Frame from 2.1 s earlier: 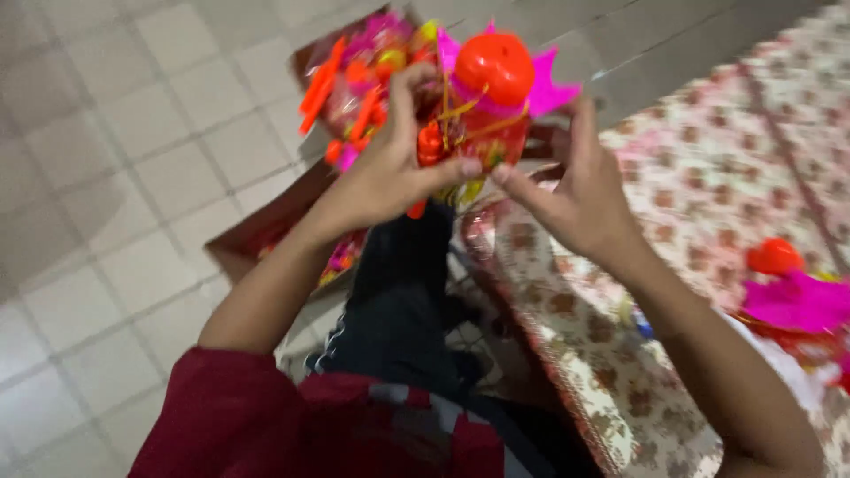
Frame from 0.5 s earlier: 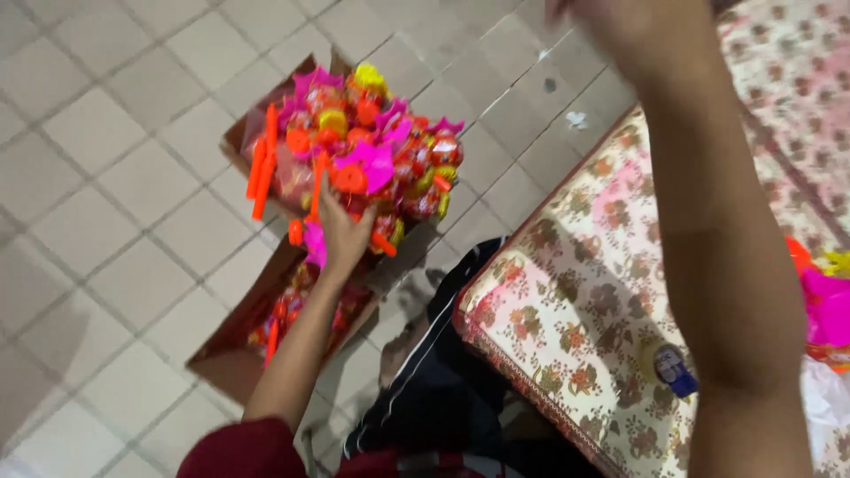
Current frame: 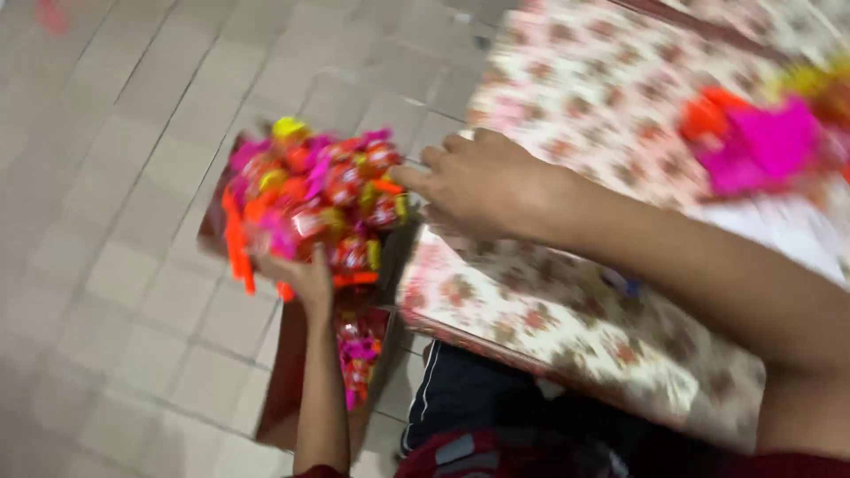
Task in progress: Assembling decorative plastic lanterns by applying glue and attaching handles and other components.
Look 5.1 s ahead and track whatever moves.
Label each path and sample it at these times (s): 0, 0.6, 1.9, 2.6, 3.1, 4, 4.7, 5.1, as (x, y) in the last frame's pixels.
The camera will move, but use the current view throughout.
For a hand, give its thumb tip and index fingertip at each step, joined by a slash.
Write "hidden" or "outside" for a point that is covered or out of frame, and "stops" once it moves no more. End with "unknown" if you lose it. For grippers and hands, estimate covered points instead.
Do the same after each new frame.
red plastic lantern with pink top: (300, 223) (291, 217) (330, 198) stops
red plastic lantern with pink top: (777, 149) (777, 149) (788, 235) outside outside outside outside outside
orange handle tube: hidden (747, 131) (697, 195) (753, 134) (802, 162) outside (836, 320) (799, 301)
small orange handle cap: hidden hidden hidden hidden hidden (788, 217) (777, 280) (770, 273)
left hand: (327, 242)/(258, 242) (311, 235)/(250, 244) (684, 219)/(703, 194) (722, 199)/(757, 198) (723, 168)/(731, 152) (747, 214)/(820, 224) (771, 278)/(803, 270) (766, 299)/(790, 268)
right hand: (432, 215)/(406, 176) (615, 262)/(597, 220) (734, 257)/(815, 230) outside outside (774, 300)/outside (791, 304)/(805, 298) (760, 307)/(780, 290)

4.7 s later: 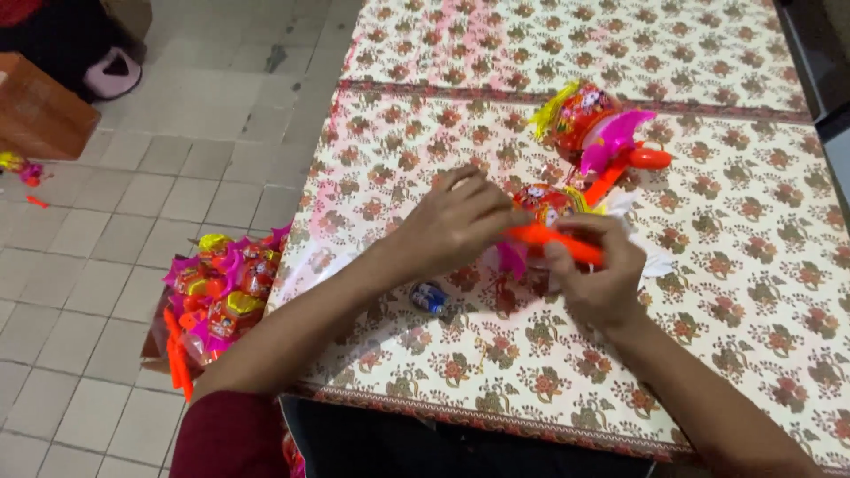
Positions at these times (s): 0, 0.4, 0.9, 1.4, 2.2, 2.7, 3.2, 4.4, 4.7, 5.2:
orange handle tube: (563, 244) (533, 242) (536, 249) (530, 251) (541, 228) (543, 239) (542, 272) (483, 246) (473, 287) (476, 302)
small orange handle cap: (518, 231) (503, 229) (483, 227) (491, 235) (477, 200) (444, 145) (497, 236) (407, 218) stops
blue and white battery: (429, 293) (429, 293) (429, 293) (429, 293) (429, 293) (429, 293) hidden (561, 262) (513, 332) (502, 324)
left hand: (517, 231)/(528, 215) (513, 251)/(519, 218) (512, 251)/(509, 219) (521, 249)/(504, 231) (505, 206)/(506, 190) (447, 139)/(445, 112) (536, 306)/(549, 249) (483, 263)/(492, 232) (481, 315)/(495, 271) (496, 341)/(485, 285)
right hand: (543, 244)/(561, 232) (535, 255)/(544, 234) (527, 257)/(539, 235) (519, 257)/(526, 233) (543, 247)/(545, 210) (535, 250)/(558, 225) (521, 273)/(550, 257) (557, 293)/(564, 278) (519, 361)/(527, 348) (503, 329)/(500, 313)

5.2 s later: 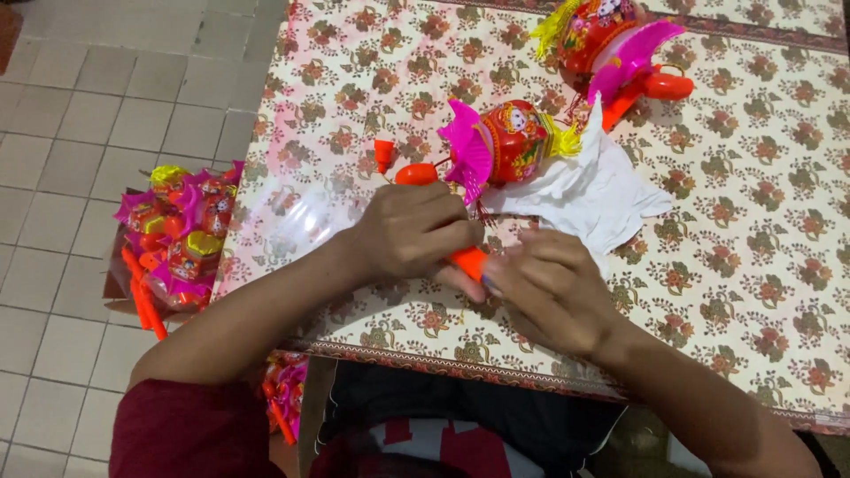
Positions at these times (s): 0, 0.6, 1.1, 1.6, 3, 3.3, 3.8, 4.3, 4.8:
red plastic lantern with pink top: (507, 142) (507, 142) (507, 142) (507, 142) (507, 142) (507, 142) (532, 134) (532, 120) (533, 80)
orange handle tube: (460, 256) (374, 220) (454, 214) (469, 216) (348, 150) (361, 113) (347, 120) (352, 156) (363, 151)
small orange handle cap: (384, 154) (384, 154) (384, 154) (384, 154) hidden hidden (390, 158) (402, 161) (415, 156)
blue and white battery: hidden hidden hidden (523, 238) hidden hidden hidden (384, 154) (399, 150)
left hand: (480, 301)/(470, 236) (395, 247)/(396, 195) (478, 252)/(465, 185) (492, 247)/(488, 201) (350, 150)/(377, 165) (387, 100)/(393, 109) (368, 117)/(359, 145) (358, 161)/(371, 175) (376, 163)/(393, 152)
right hand: (489, 286)/(486, 269) (440, 274)/(455, 267) (465, 262)/(475, 258) (540, 254)/(539, 239) (457, 257)/(452, 235) (409, 196)/(406, 198) (414, 199)/(408, 191) (401, 174)/(396, 149) (423, 167)/(412, 144)

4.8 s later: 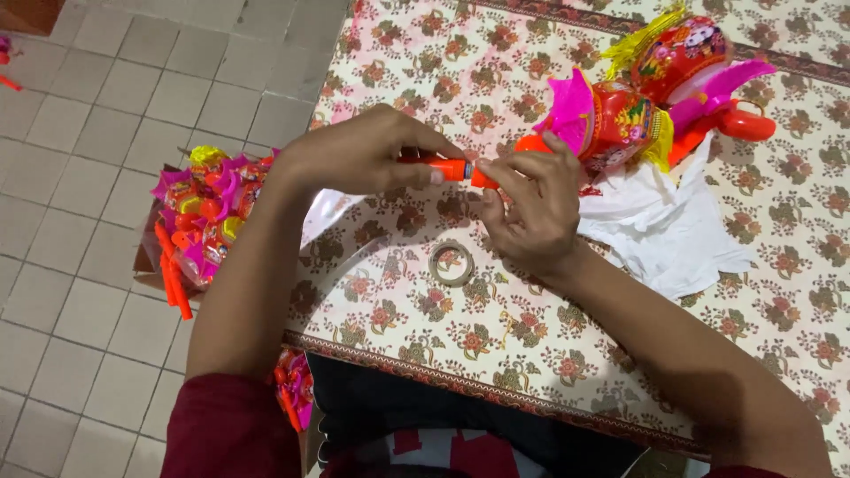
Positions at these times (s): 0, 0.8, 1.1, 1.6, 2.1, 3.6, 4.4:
orange handle tube: (432, 167) (461, 152) (462, 146) (482, 140) (472, 143) (483, 146) (483, 149)
small orange handle cap: (483, 177) (509, 153) (517, 150) (534, 143) (535, 146) (534, 155) (539, 157)
left hand: (445, 182)/(461, 170) (463, 161)/(473, 138) (476, 177)/(448, 140) (480, 148)/(480, 127) (467, 161)/(469, 124) (492, 170)/(488, 134) (483, 159)/(490, 133)
right hand: (490, 189)/(481, 165) (507, 165)/(507, 138) (516, 164)/(515, 134) (537, 156)/(534, 129) (536, 158)/(533, 132) (526, 166)/(530, 143) (529, 167)/(537, 144)

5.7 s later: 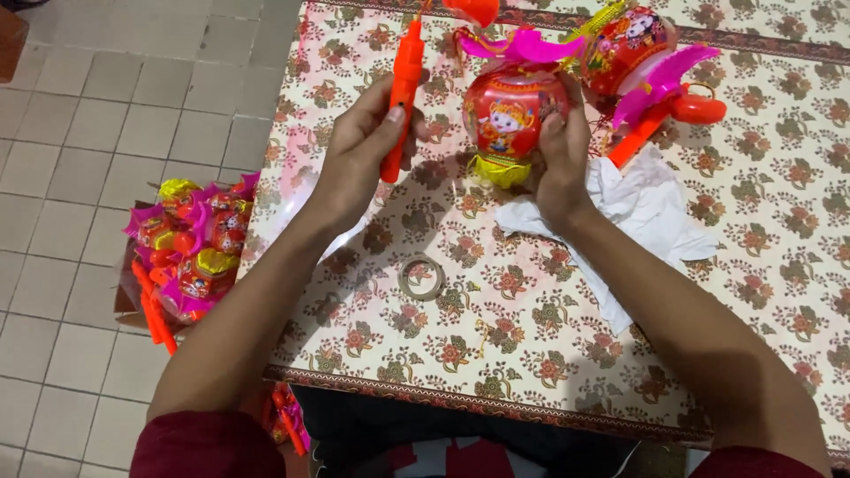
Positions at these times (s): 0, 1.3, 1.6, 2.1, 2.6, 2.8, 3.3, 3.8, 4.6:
red plastic lantern with pink top: (513, 112) (504, 114) (515, 110) (522, 106) (549, 88) stops
orange handle tube: (398, 119) (383, 114) (387, 111) (376, 131) (438, 170) (445, 173) (442, 184) (438, 179) (436, 177)
small orange handle cap: (412, 42) (395, 44) (405, 61) (418, 119) (467, 169) (472, 174) (474, 184) (469, 179) (467, 182)
left hand: (398, 108)/(421, 79) (377, 100)/(403, 105) (383, 108)/(411, 93) (399, 141)/(391, 119) (440, 183)/(444, 161) (452, 184)/(450, 163) (442, 191)/(446, 161) (455, 198)/(444, 166) (452, 186)/(447, 170)
right hand: (550, 116)/(558, 70) (518, 136)/(581, 94) (510, 123)/(558, 68) (490, 130)/(540, 61) (455, 190)/(460, 151) (457, 195)/(463, 154) (454, 209)/(462, 163) (456, 200)/(459, 162) (457, 192)/(459, 161)

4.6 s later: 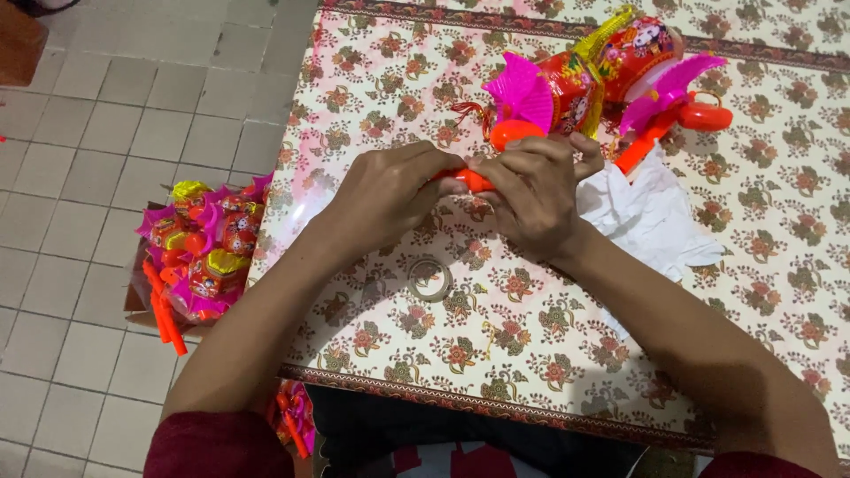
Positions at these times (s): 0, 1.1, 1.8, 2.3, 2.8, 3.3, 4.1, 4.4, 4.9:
orange handle tube: (449, 177) (436, 181) (422, 162) (428, 183) (410, 148) (412, 148) (397, 143) (405, 140) (418, 122)
small orange handle cap: (479, 182) (469, 189) hidden hidden (511, 180) (511, 180) (455, 172) stops
blue and white battery: hidden hidden hidden hidden (431, 272) (432, 231) stops
blue and white battery: hidden hidden (453, 166) hidden hidden hidden (441, 231) stops
small roll of clear tape: (428, 279) (428, 279) (428, 279) (428, 279) (428, 279) (433, 243) stops
left hand: (464, 186)/(460, 171) (460, 198)/(455, 187) (449, 162)/(455, 167) (459, 195)/(459, 187) (418, 127)/(421, 168) (424, 135)/(424, 163) (435, 189)/(458, 177) (426, 192)/(463, 172) (440, 150)/(417, 78)
right hand: (470, 191)/(472, 162) (462, 190)/(462, 174) (465, 182)/(459, 155) (458, 200)/(463, 186) (443, 268)/(441, 263) (437, 226)/(439, 217) (458, 194)/(447, 168) (461, 187)/(447, 166) (468, 181)/(455, 160)

